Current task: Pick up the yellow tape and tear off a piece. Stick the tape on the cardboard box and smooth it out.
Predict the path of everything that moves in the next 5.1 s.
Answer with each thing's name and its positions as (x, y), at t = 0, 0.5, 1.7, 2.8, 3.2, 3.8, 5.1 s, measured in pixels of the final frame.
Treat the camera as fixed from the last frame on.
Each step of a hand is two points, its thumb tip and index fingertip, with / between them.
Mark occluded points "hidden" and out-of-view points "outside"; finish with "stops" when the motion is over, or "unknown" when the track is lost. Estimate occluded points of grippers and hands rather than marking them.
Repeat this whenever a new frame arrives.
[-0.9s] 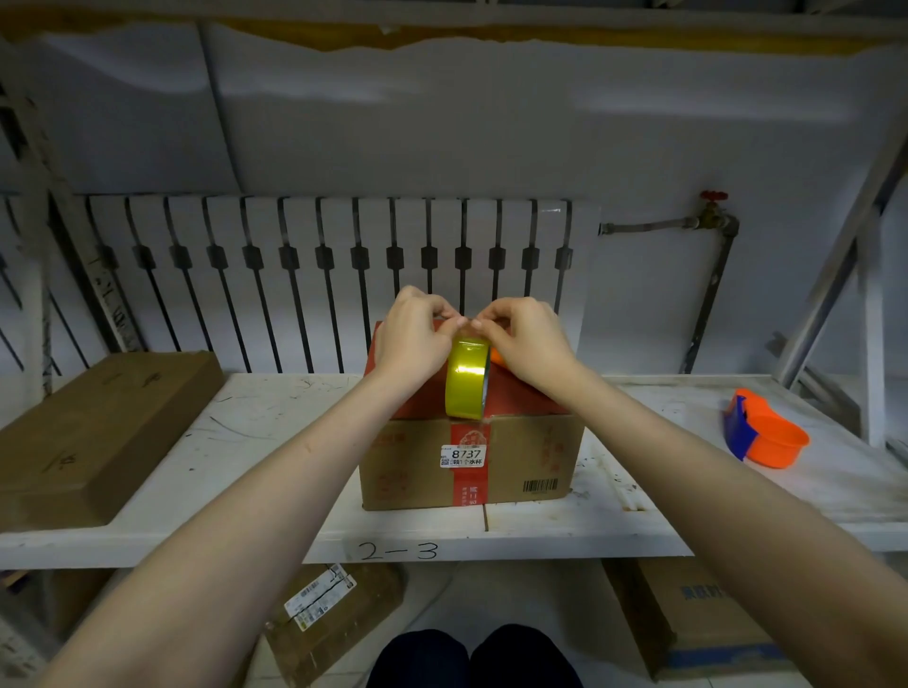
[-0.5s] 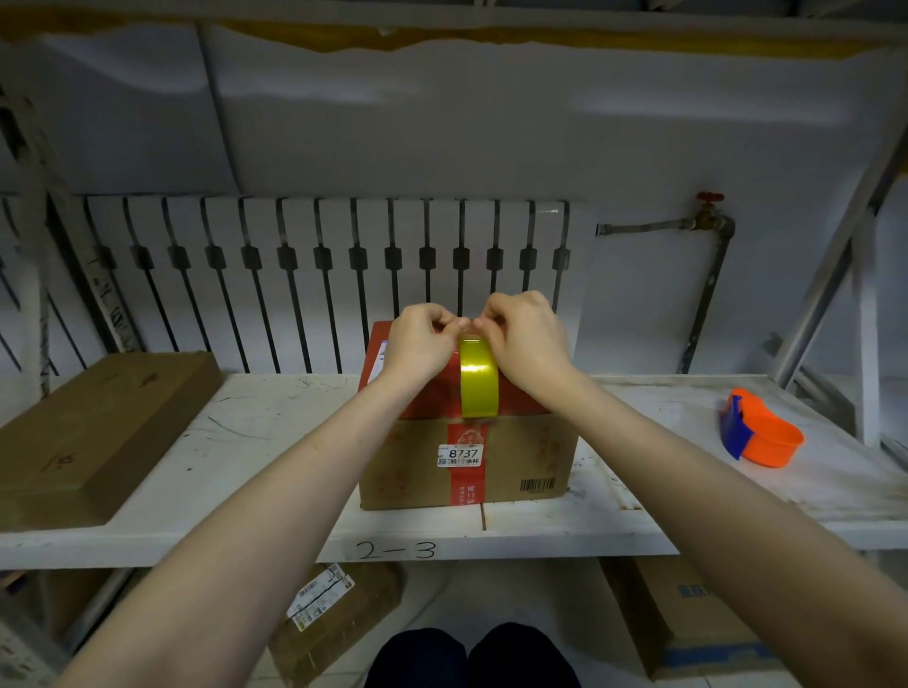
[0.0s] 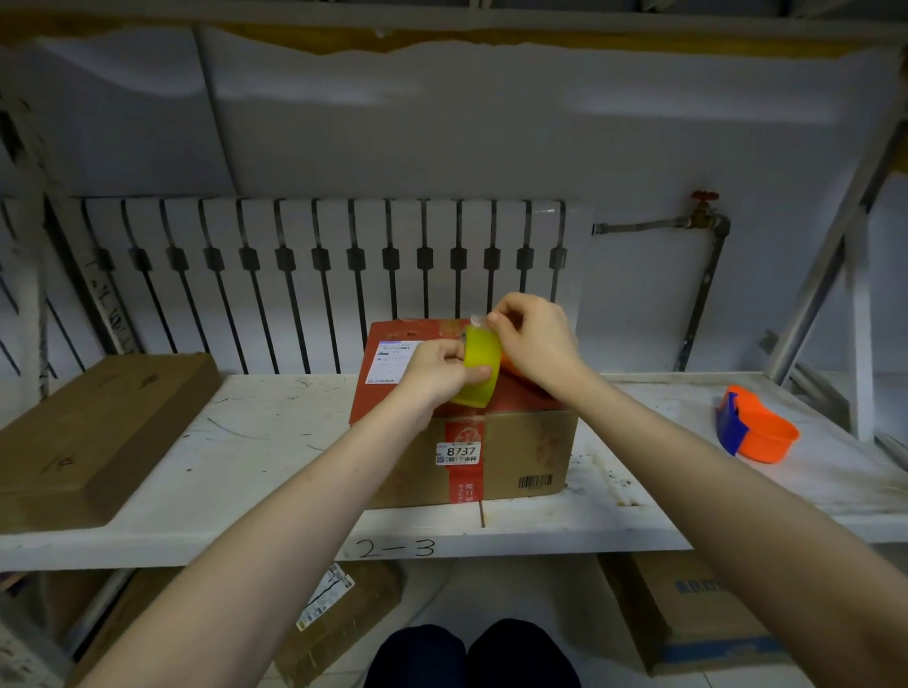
yellow tape roll: (480, 366) (504, 365) (688, 422) (676, 432) stops
orange utility knife: (542, 380) (542, 380) (542, 380) (523, 368) (511, 350) (512, 364) (504, 367)
left hand: (491, 366)/(486, 360) (507, 380)/(511, 360) (554, 362)/(549, 347) (482, 381)/(488, 377) (492, 329)/(506, 349) (509, 327)/(524, 347) (493, 336)/(512, 352)
right hand: (492, 311)/(493, 324) (526, 320)/(518, 318) (687, 436)/(678, 424) (532, 377)/(544, 378) (532, 358)/(507, 363) (511, 348)/(489, 373) (515, 376)/(498, 414)

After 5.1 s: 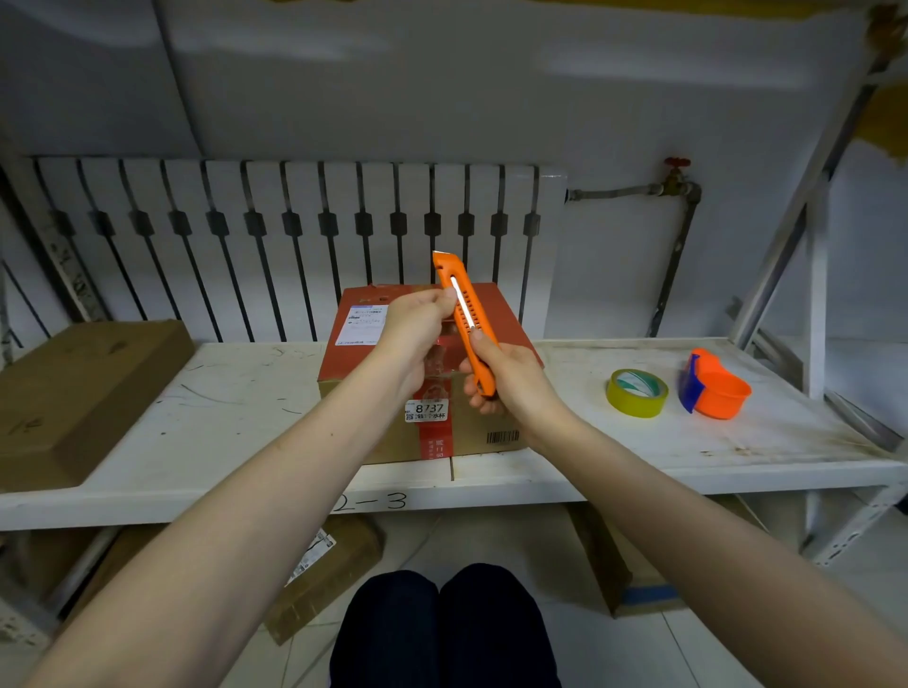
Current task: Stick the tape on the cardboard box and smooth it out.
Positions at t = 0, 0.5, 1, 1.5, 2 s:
orange utility knife: (465, 322) (465, 329) (576, 332) (586, 395) hidden
left hand: (454, 290)/(472, 306) (453, 301)/(465, 308) (482, 353)/(473, 330) (485, 372)/(481, 349) (484, 370)/(483, 349)
right hand: (474, 328)/(459, 366) (471, 340)/(465, 360) (582, 356)/(586, 360) (580, 409)/(594, 417) (560, 355)/(556, 351)

